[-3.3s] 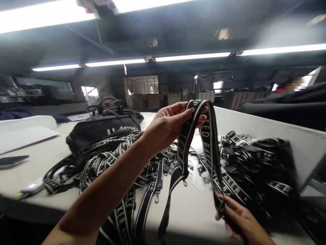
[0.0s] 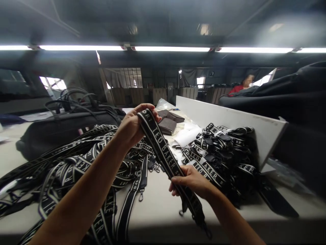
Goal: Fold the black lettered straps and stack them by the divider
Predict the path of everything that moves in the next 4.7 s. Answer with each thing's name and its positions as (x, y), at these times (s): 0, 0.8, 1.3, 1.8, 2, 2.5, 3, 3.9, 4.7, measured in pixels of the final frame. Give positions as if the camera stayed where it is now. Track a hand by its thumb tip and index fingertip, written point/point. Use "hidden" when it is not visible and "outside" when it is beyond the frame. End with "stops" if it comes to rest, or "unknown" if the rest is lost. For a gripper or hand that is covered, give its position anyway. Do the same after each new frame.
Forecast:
black lettered strap: (167, 157) (176, 164) (168, 153) (168, 154) (169, 155) (172, 159) (159, 151) (161, 156) (163, 160)
left hand: (151, 112)/(152, 107) (174, 162)/(173, 152) (170, 156)/(171, 156) (168, 158)/(168, 159) (169, 157)/(165, 158) (173, 160)/(176, 160) (161, 152)/(160, 151) (158, 153)/(163, 149) (165, 156)/(168, 160)
right hand: (171, 179)/(174, 178) (175, 140)/(174, 135) (174, 139)/(176, 132) (172, 134)/(174, 134) (175, 134)/(177, 136) (175, 135)/(178, 135) (166, 146)/(159, 146) stops

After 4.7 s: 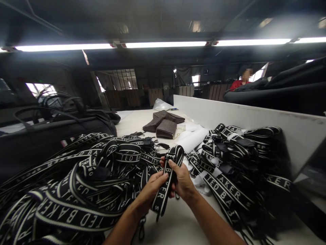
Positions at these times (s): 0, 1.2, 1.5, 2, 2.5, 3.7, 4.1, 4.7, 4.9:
black lettered strap: (168, 178) (153, 160) (156, 161) (159, 164) (165, 169) (154, 160) (161, 167) (164, 171) (164, 173)
white paper band: hidden (186, 190) (184, 190) (178, 185) (181, 187) (177, 174) (176, 184) stops
left hand: (170, 173)/(174, 176) (154, 159)/(156, 157) (156, 160)/(155, 155) (161, 163)/(160, 160) (167, 168)/(166, 162) (153, 160)/(152, 154) (163, 166)/(161, 161) (165, 169)/(167, 166) (165, 171)/(167, 167)
right hand: (170, 159)/(165, 159) (180, 175)/(181, 172) (180, 178)/(179, 175) (172, 162)/(175, 166) (168, 166)/(169, 165) (171, 159)/(168, 160) (166, 167)/(166, 169) (169, 164)/(175, 170) (169, 162)/(175, 166)

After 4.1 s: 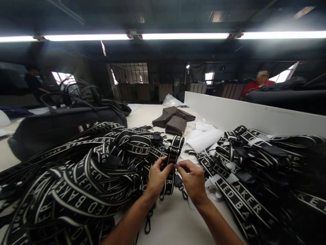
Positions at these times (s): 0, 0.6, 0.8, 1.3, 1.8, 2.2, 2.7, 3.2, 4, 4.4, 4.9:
black lettered strap: (172, 163) (175, 169) (175, 170) (171, 167) (175, 167) (177, 172) (176, 173) (171, 169) (172, 177) (173, 179) (171, 185)
white paper band: (186, 184) (188, 184) (188, 184) (189, 176) (190, 183) (190, 185) (174, 165) (171, 166) (172, 164) (173, 166) (173, 166)
left hand: (174, 163)/(171, 158) (177, 167)/(179, 163) (177, 169)/(178, 164) (174, 164)/(175, 161) (176, 167)/(176, 161) (179, 171)/(181, 165) (178, 171)/(178, 164) (172, 167)/(173, 161) (177, 172)/(177, 163) (177, 175)/(178, 168) (172, 167)/(175, 171)
right hand: (177, 165)/(176, 167) (181, 162)/(187, 169) (181, 160)/(186, 165) (182, 163)/(181, 159) (180, 160)/(183, 157) (176, 168)/(176, 169) (177, 167)/(183, 176) (173, 172)/(175, 175) (176, 167)/(171, 167) (174, 167)/(173, 161) (173, 170)/(174, 171)

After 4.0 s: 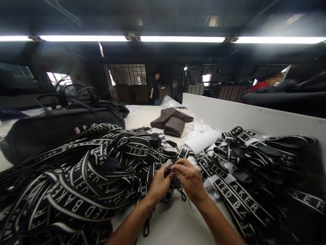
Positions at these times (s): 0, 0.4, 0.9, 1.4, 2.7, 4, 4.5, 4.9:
black lettered strap: (171, 178) (172, 180) (170, 186) (169, 187) (170, 186) (175, 187) (170, 185) (170, 181)
left hand: (176, 173)/(176, 164) (175, 176)/(177, 169) (171, 168)/(174, 172) (168, 170)/(171, 174) (167, 169)/(168, 172) (170, 168)/(171, 172) (165, 166)/(166, 168) (167, 162)/(165, 165)
right hand: (175, 168)/(169, 168) (173, 168)/(172, 162) (171, 171)/(173, 172) (170, 173)/(170, 174) (169, 171)/(172, 174) (173, 166)/(173, 175) (171, 168)/(171, 177) (172, 166)/(176, 176)

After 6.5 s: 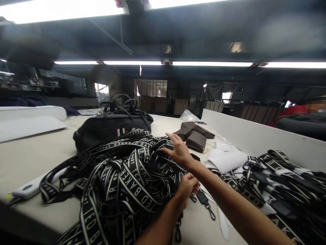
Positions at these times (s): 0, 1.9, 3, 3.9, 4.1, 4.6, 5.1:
black lettered strap: hidden outside outside hidden outside (262, 137) (260, 171)
left hand: (201, 178)/(198, 180) (211, 194)/(207, 196) (214, 186)/(211, 187) unknown
right hand: (163, 150)/(164, 137) outside outside unknown

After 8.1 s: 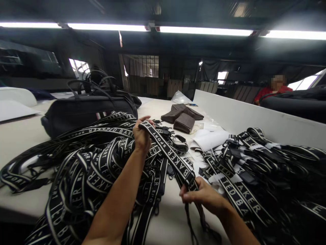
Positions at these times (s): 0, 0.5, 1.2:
left hand: (151, 120)/(149, 118) (151, 128)/(150, 124) (149, 130)/(149, 125)
right hand: (186, 200)/(182, 198) (195, 176)/(191, 181) (197, 179)/(192, 173)

